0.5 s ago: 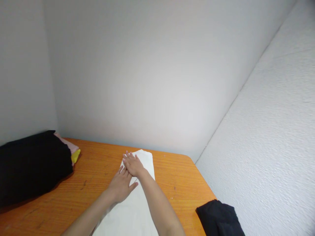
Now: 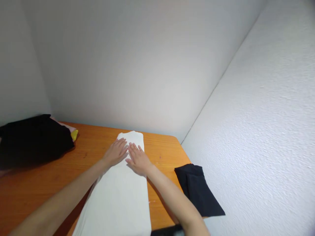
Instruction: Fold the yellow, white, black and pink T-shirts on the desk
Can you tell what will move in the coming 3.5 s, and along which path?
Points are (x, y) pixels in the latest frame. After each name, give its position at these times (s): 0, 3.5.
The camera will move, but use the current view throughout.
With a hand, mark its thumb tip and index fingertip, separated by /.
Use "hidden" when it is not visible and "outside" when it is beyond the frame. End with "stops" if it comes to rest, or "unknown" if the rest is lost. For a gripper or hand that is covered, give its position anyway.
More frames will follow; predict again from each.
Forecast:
white T-shirt: (123, 184) (142, 196)
left hand: (127, 150)/(128, 143) (135, 180)/(129, 172)
right hand: (126, 161)/(128, 148) (161, 189)/(162, 185)

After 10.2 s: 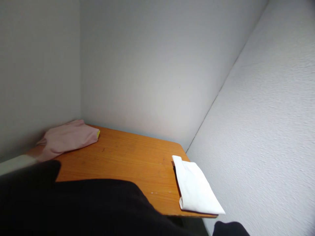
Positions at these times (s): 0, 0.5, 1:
black T-shirt with white logo: hidden (124, 177) (130, 172)

